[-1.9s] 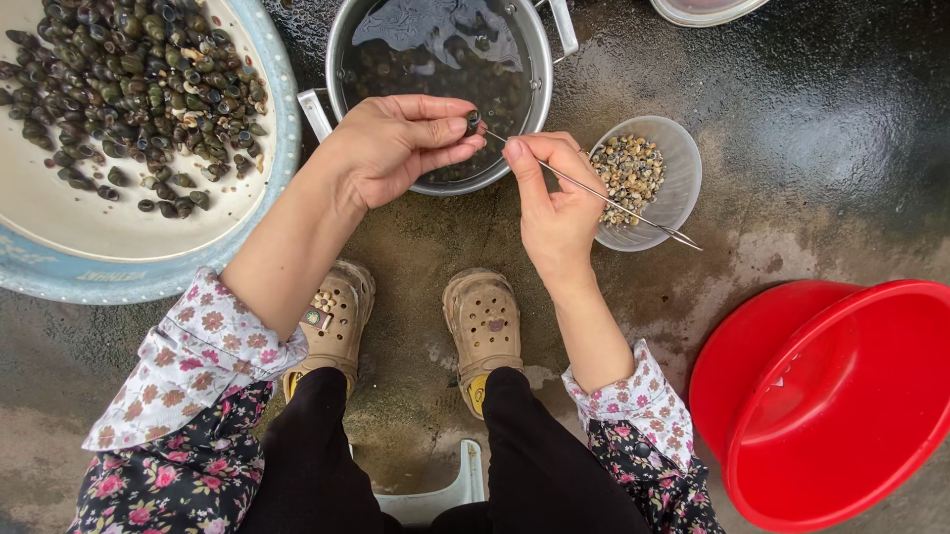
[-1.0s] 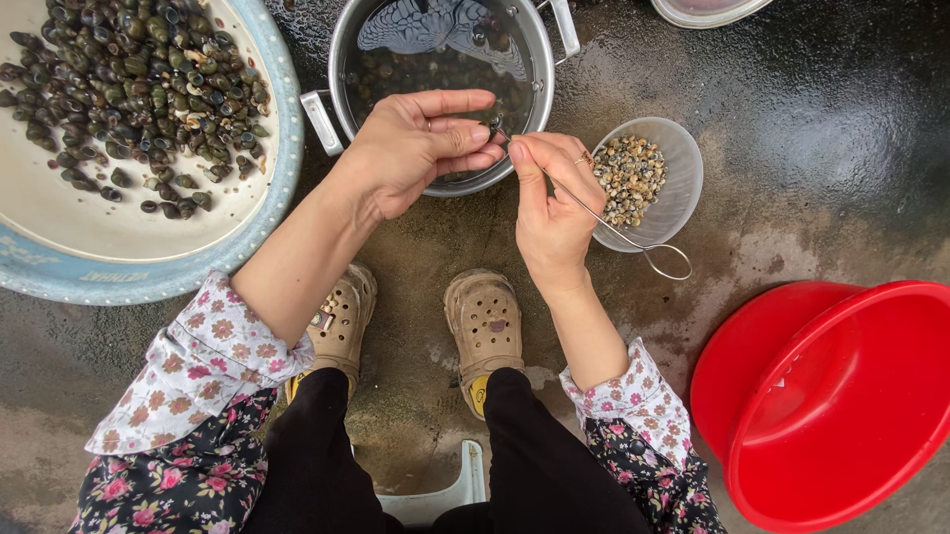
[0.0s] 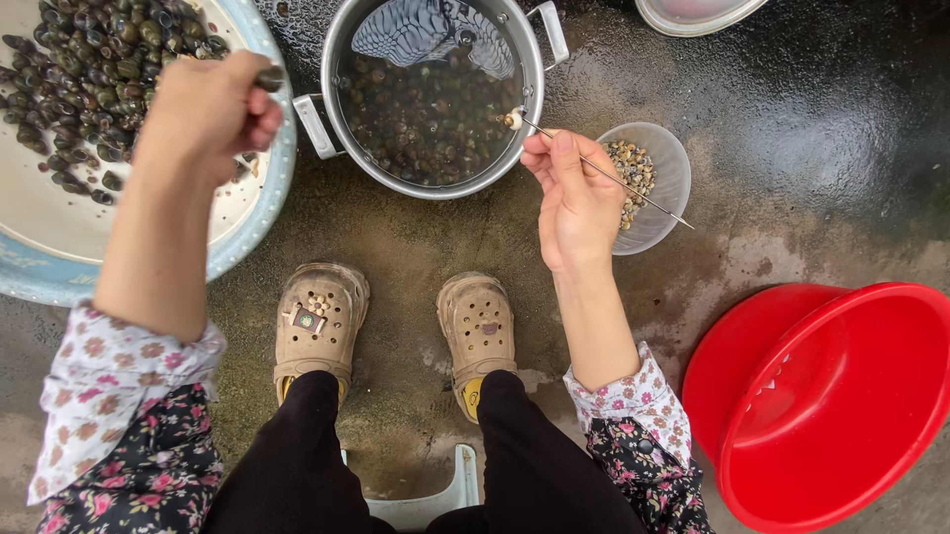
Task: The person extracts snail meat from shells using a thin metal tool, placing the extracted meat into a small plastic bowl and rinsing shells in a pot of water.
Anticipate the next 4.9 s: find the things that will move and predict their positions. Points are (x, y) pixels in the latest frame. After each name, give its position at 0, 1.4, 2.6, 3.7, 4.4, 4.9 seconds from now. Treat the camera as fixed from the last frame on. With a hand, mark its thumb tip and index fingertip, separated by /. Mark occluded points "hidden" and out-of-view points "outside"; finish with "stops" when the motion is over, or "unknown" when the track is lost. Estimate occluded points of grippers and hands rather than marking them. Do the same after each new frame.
thin metal pick with loop end: (609, 177) (537, 132) (504, 144) hidden hidden (512, 145)
pale piece of snail meat: (514, 119) (521, 112) (489, 131) (495, 127) stops
left hand: (263, 67)/(259, 102) (404, 123)/(410, 113) (474, 138)/(474, 126) (485, 138)/(483, 119) (479, 122)/(489, 116) (482, 133)/(492, 116)
right hand: (566, 138)/(549, 132) (559, 136)/(541, 142) (523, 145)/(509, 156) stops

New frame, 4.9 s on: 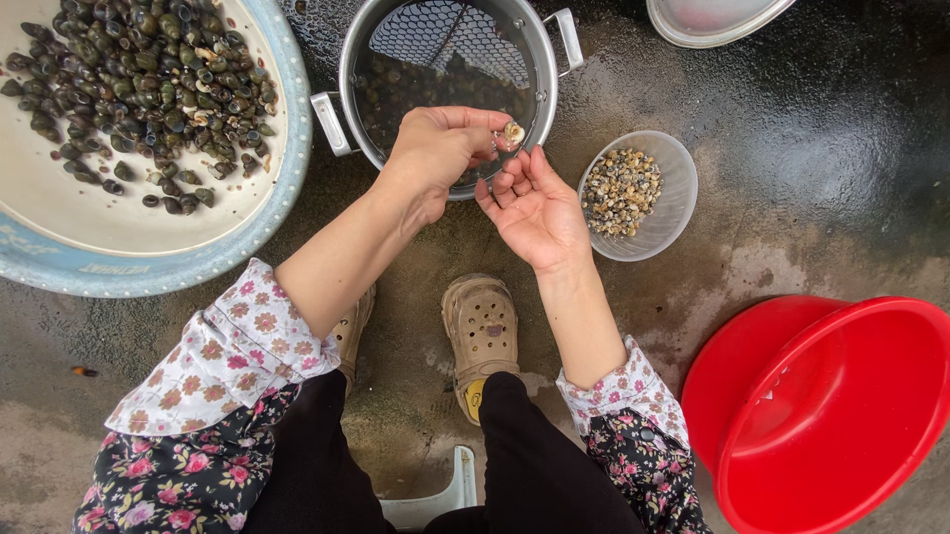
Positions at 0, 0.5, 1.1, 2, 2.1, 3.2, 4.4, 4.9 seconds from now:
thin metal pick with loop end: (524, 150) (524, 151) (540, 144) (750, 220) (755, 218) (603, 184) (579, 171) (579, 172)
pale piece of snail meat: (512, 133) (513, 134) (532, 128) (643, 194) hidden hidden hidden hidden
left hand: (495, 137)/(505, 121) (508, 139)/(509, 123) (499, 150)/(508, 135) (441, 181)/(453, 144) (449, 186)/(456, 153) (444, 76)/(447, 78) (477, 107)/(481, 96) (474, 105)/(480, 95)
right hand: (541, 150)/(528, 161) (540, 150)/(530, 159) (555, 146)/(542, 155) (689, 191)/(684, 201) (697, 180)/(688, 191) (557, 156)/(548, 163) (515, 127)/(514, 120) (514, 125)/(513, 119)

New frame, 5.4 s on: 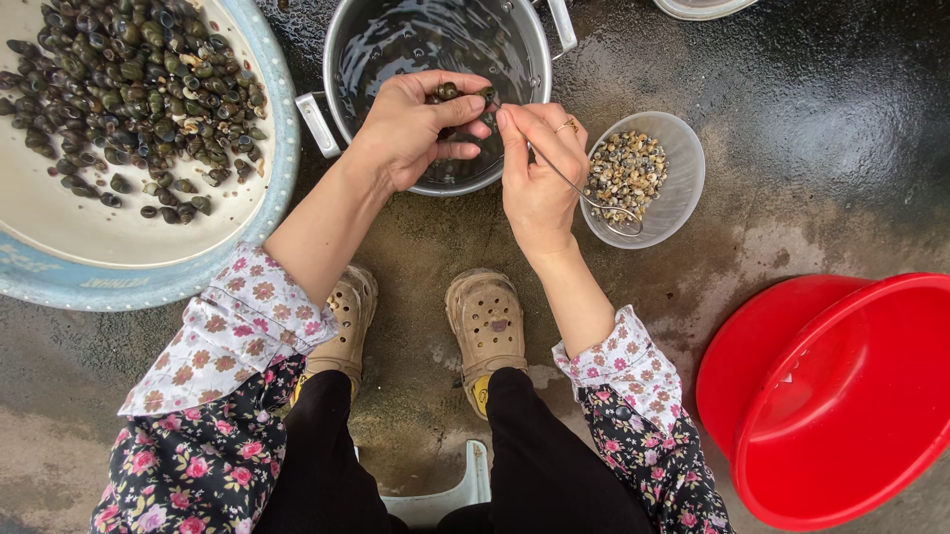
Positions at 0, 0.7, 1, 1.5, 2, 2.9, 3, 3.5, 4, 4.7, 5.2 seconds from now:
thin metal pick with loop end: (567, 179) (568, 184) (579, 191) (584, 178) (595, 147) (551, 103) (548, 103) (541, 104) (538, 109) (526, 109) (528, 110)
handful of dark snails: (445, 98) (454, 132) (424, 140) (274, 103) (418, 130) hidden hidden hidden (437, 129) (448, 133) (453, 132)
dark snail shell: (488, 98) (483, 94) (443, 99) hidden hidden hidden hidden hidden hidden hidden hidden
pale piece of snail meat: hidden hidden (494, 85) (473, 103) (488, 99) (540, 85) (535, 85) (526, 88) (522, 94) (508, 93) (511, 92)
left hand: (479, 98)/(487, 87) (475, 76)/(482, 110) (439, 83)/(416, 116) (243, 19)/(296, 55) (460, 88)/(468, 90) (199, 107)/(192, 107) (193, 104)/(194, 100) (316, 56)/(323, 56) (482, 90)/(476, 114) (484, 113)/(496, 108) (494, 107)/(500, 110)
right hand: (506, 117)/(505, 112) (510, 119)/(511, 108) (523, 118)/(528, 105) (506, 127)/(508, 112) (541, 116)/(529, 106) (573, 108)/(557, 118) (569, 107)/(553, 119) (563, 106)/(546, 117) (559, 111)/(543, 117) (548, 113)/(530, 117) (549, 114)/(532, 117)

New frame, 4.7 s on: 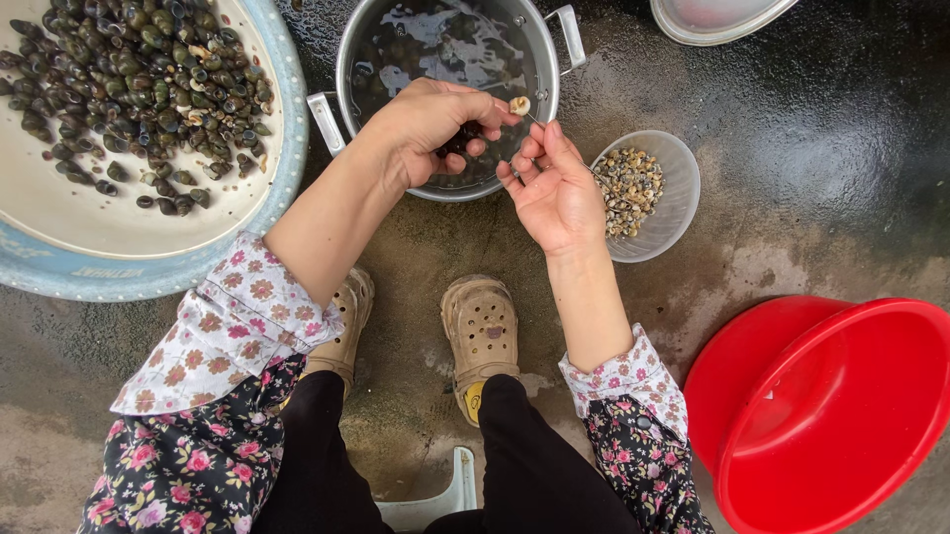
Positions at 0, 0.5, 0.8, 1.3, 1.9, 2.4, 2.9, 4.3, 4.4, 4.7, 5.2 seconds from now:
thin metal pick with loop end: (536, 122) (537, 123) (535, 122) (538, 122) (535, 120) (537, 121) (705, 201) (599, 187) (602, 186) (609, 177) (577, 217)
handful of dark snails: (459, 141) (464, 140) (466, 141) (472, 144) (472, 148) (474, 151) hidden (449, 146) (450, 146) (453, 141) (450, 159)
pale piece of snail meat: (520, 105) (522, 105) (517, 108) (523, 104) (517, 105) (524, 103) (611, 144) hidden hidden hidden hidden
left hand: (496, 124)/(507, 119) (506, 118)/(511, 122) (503, 115)/(502, 120) (519, 114)/(510, 121) (513, 117)/(508, 123) (527, 116)/(512, 128) (413, 143)/(411, 143) (483, 111)/(484, 113) (485, 112)/(484, 114) (490, 117)/(488, 117) (482, 110)/(459, 138)
right hand: (557, 127)/(539, 130) (557, 128)/(540, 130) (556, 127)/(539, 129) (557, 126)/(540, 131) (556, 125)/(540, 131) (560, 126)/(539, 129) (649, 156)/(641, 163) (523, 140)/(523, 147) (526, 140)/(524, 147) (525, 135)/(524, 148) (523, 144)/(525, 141)

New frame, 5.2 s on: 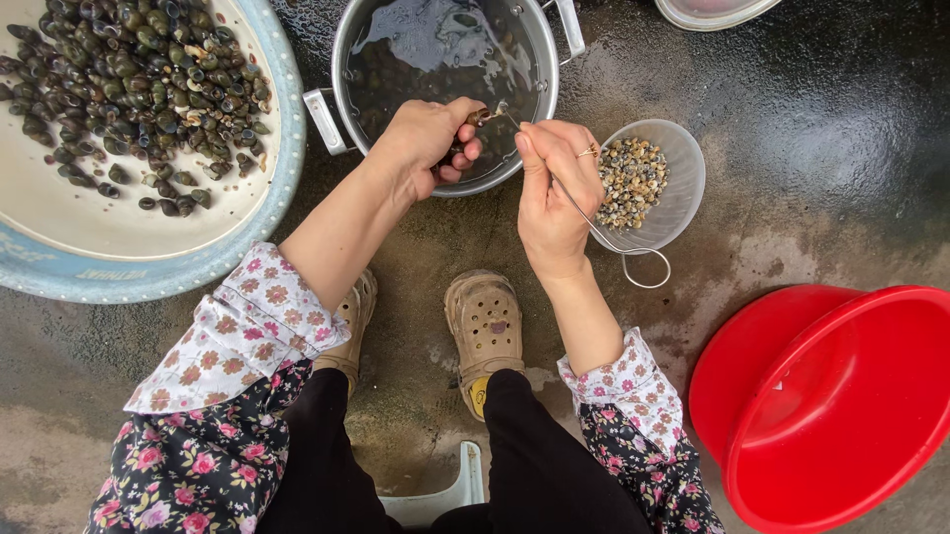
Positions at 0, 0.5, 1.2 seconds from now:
thin metal pick with loop end: (579, 209) (605, 160) (735, 188)
handful of dark snails: (450, 153) (156, 86) (450, 153)
dark snail shell: (477, 116) (90, 33) hidden
pale piece of snail meat: (500, 108) (513, 110) (631, 181)
left hand: (481, 102)/(459, 132) (81, 25)/(131, 46) (468, 119)/(474, 126)
right hand: (522, 135)/(525, 132) (565, 129)/(547, 131) (667, 173)/(663, 178)

